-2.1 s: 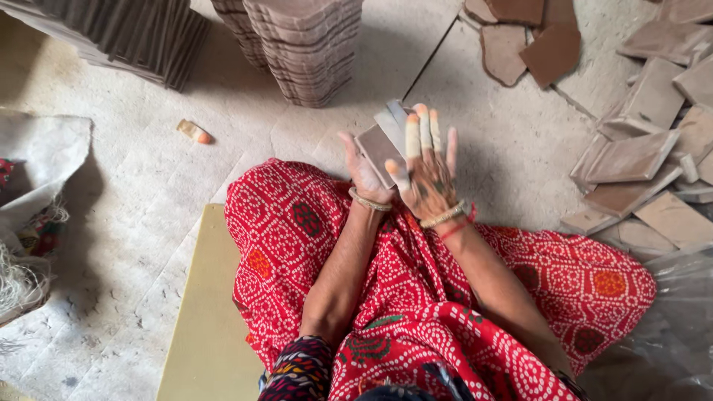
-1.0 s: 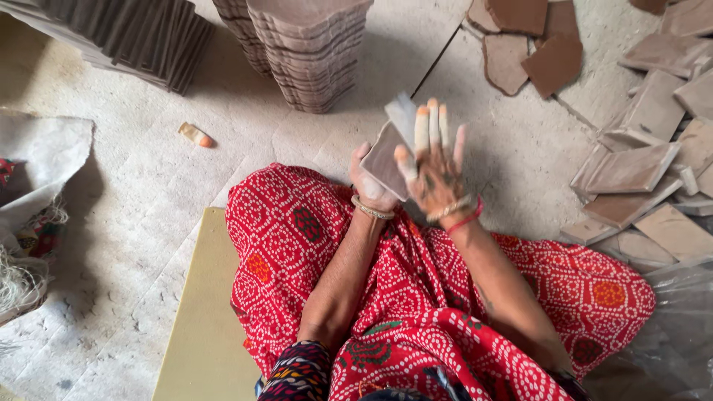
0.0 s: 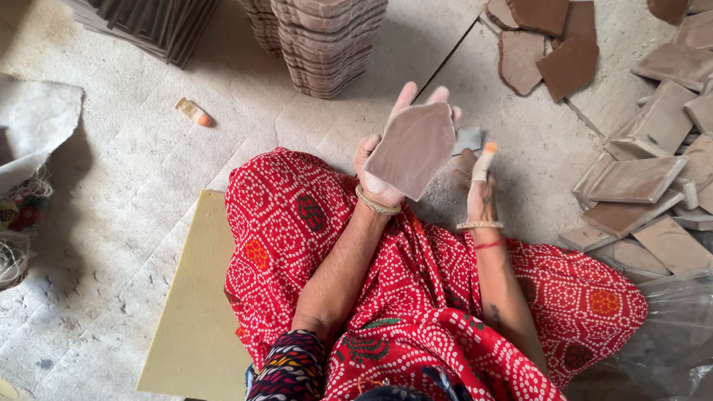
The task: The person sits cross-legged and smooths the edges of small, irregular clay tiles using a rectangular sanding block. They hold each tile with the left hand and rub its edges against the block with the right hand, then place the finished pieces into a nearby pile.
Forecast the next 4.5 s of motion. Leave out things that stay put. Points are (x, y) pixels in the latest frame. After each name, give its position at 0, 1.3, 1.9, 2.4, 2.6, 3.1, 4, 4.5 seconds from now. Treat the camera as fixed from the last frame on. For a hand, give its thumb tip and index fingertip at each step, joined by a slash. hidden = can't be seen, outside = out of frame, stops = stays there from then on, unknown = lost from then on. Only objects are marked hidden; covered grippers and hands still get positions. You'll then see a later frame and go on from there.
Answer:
arch-shaped clay tile: (412, 149) outside outside stops
gray rectangular sanding block: (468, 141) (449, 142) (449, 142) (449, 159) (436, 162) (489, 172) (457, 169) (462, 169)
arch-shaped brown clay tile: (568, 67) (568, 67) (568, 67) (568, 67) (568, 67) (568, 67) (540, 84) (453, 143)
left hand: (371, 136)/(413, 83) (351, 116)/(372, 97) (355, 119)/(375, 104) (367, 113)/(380, 102) (375, 112)/(381, 113) (392, 134)/(388, 130) (516, 114)/(521, 61) (418, 166)/(420, 132)
right hand: (484, 153)/(464, 147) (414, 52)/outside (403, 60)/outside (435, 161)/(458, 138) (432, 167)/(454, 142) (483, 167)/(489, 159) (459, 168)/(456, 163) (459, 173)/(459, 165)

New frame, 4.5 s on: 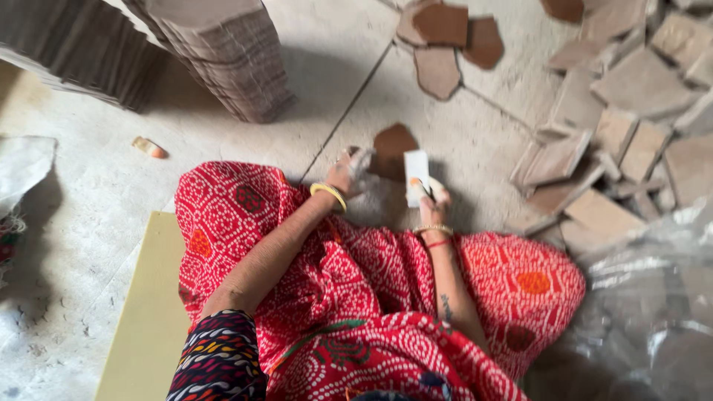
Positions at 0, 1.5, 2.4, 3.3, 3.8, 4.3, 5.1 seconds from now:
gray rectangular sanding block: (417, 177) (412, 153) (392, 153) (414, 150) (395, 181) (404, 139) (410, 190)
arch-shaped brown clay tile: (393, 151) (380, 148) (395, 132) stops
left hand: (377, 181)/(375, 149) (380, 194)/(384, 149) (375, 197)/(372, 141) (379, 194)/(382, 148) (371, 195)/(379, 154) (371, 194)/(366, 146) (384, 191)/(385, 148)
right hand: (414, 182)/(415, 174) (405, 191)/(404, 172) (389, 167)/(386, 147) (403, 182)/(396, 165) (390, 189)/(391, 171) (394, 172)/(391, 158) (407, 220)/(409, 197)

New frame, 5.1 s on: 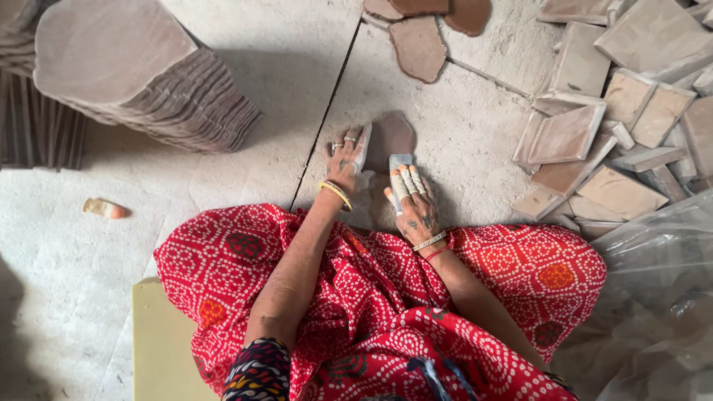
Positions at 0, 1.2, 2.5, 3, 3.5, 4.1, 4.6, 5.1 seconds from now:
gray rectangular sanding block: (401, 169) (381, 145) (402, 117) (387, 153) (389, 110) (401, 102) (401, 147) (390, 141)
left hand: (373, 176)/(366, 129) (369, 168)/(344, 117) (369, 170)/(366, 131) (364, 172)/(357, 125) (371, 169)/(351, 115) (371, 165)/(351, 114) (364, 171)/(367, 133) (364, 166)/(361, 132)
right hand: (403, 203)/(402, 179) (382, 165)/(383, 144) (405, 157)/(397, 135) (387, 168)/(378, 150) (392, 150)/(384, 140) (399, 154)/(389, 141) (396, 169)/(399, 139) (392, 167)/(378, 146)

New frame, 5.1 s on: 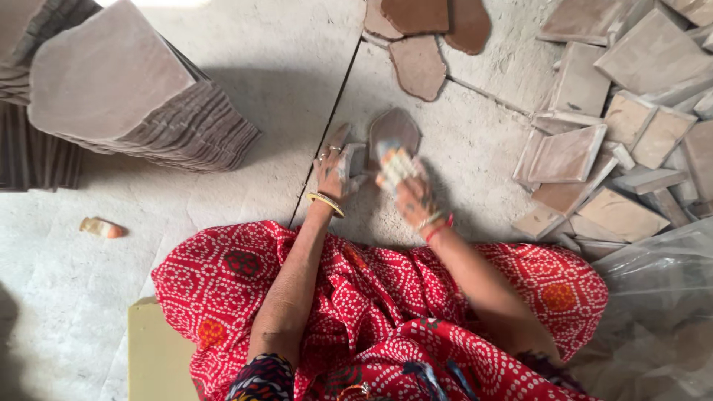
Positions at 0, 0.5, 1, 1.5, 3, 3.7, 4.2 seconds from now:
gray rectangular sanding block: (390, 154) (389, 110) (384, 203) (371, 192) (378, 143) (396, 149) (391, 163)
arch-shaped brown clay tile: (394, 136) (394, 136) (408, 147) (414, 150) (383, 161) stops
left hand: (365, 178)/(362, 144) (361, 184)/(354, 139) (346, 147)/(370, 106) (371, 155)/(359, 86) (364, 192)/(349, 151) (365, 192)/(356, 151) (374, 174)/(361, 143)
right hand: (393, 179)/(379, 159) (382, 148)/(374, 130) (388, 220)/(387, 201) (382, 209)/(380, 208) (372, 168)/(368, 143) (377, 172)/(381, 148) (376, 176)/(388, 155)

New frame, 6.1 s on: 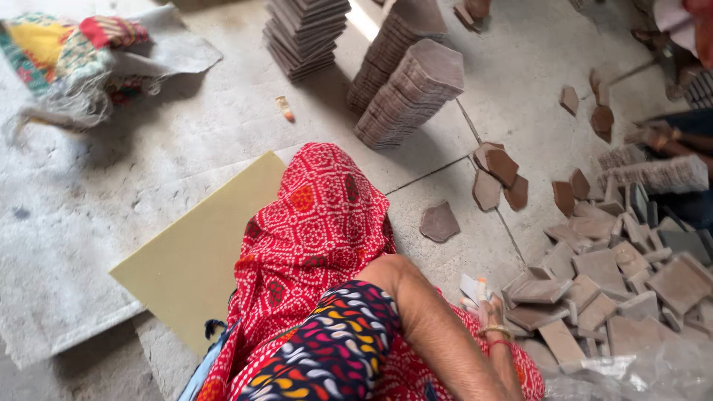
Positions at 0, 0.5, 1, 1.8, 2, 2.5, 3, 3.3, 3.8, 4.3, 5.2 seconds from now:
gray rectangular sanding block: (471, 287) (464, 294) (457, 297) (424, 270) (421, 247) (417, 239) (405, 249) (410, 234) (411, 223) (405, 234) (425, 255)
arch-shaped brown clay tile: (439, 223) (439, 223) (439, 223) (439, 223) (439, 223) (431, 229) (431, 233) (431, 233) (431, 233) (431, 233) (425, 245)
right hand: (478, 279)/(474, 279) (466, 295)/(465, 285) (461, 300)/(462, 296) (419, 277)/(421, 264) (411, 252)/(424, 238) (401, 260)/(415, 238) (383, 263)/(400, 250) (389, 247)/(403, 236) (392, 230)/(405, 220) (394, 241)/(406, 229) (401, 265)/(421, 253)

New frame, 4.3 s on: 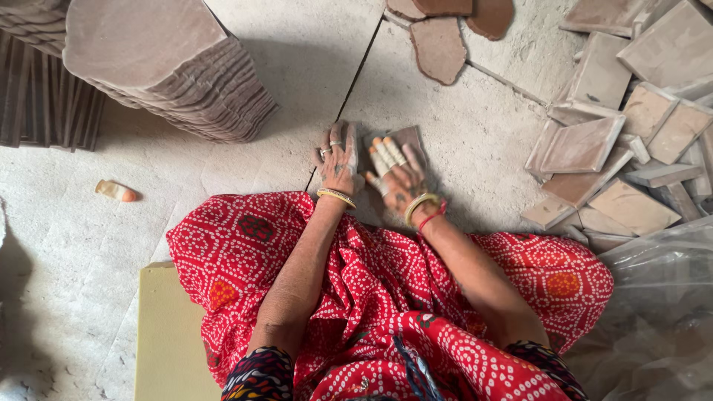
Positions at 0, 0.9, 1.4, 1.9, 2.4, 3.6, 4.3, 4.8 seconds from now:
gray rectangular sanding block: (380, 148) (418, 152) (386, 146) (364, 150) (384, 119) (342, 150) (353, 159) (378, 123)
arch-shaped brown clay tile: (403, 147) (402, 161) (387, 167) (384, 153) (359, 163) (388, 155) (360, 156) (357, 163)
left hand: (355, 179)/(350, 126) (397, 168)/(384, 149) (352, 126)/(401, 135) (337, 120)/(386, 113) (335, 124)/(385, 110) (332, 129)/(374, 116) (346, 152)/(365, 114) (336, 126)/(387, 111)
right hand: (372, 166)/(378, 140) (397, 181)/(411, 152) (371, 180)/(380, 145) (362, 178)/(365, 140) (363, 178)/(372, 134) (341, 185)/(346, 149) (348, 190)/(357, 151) (360, 180)/(371, 135)

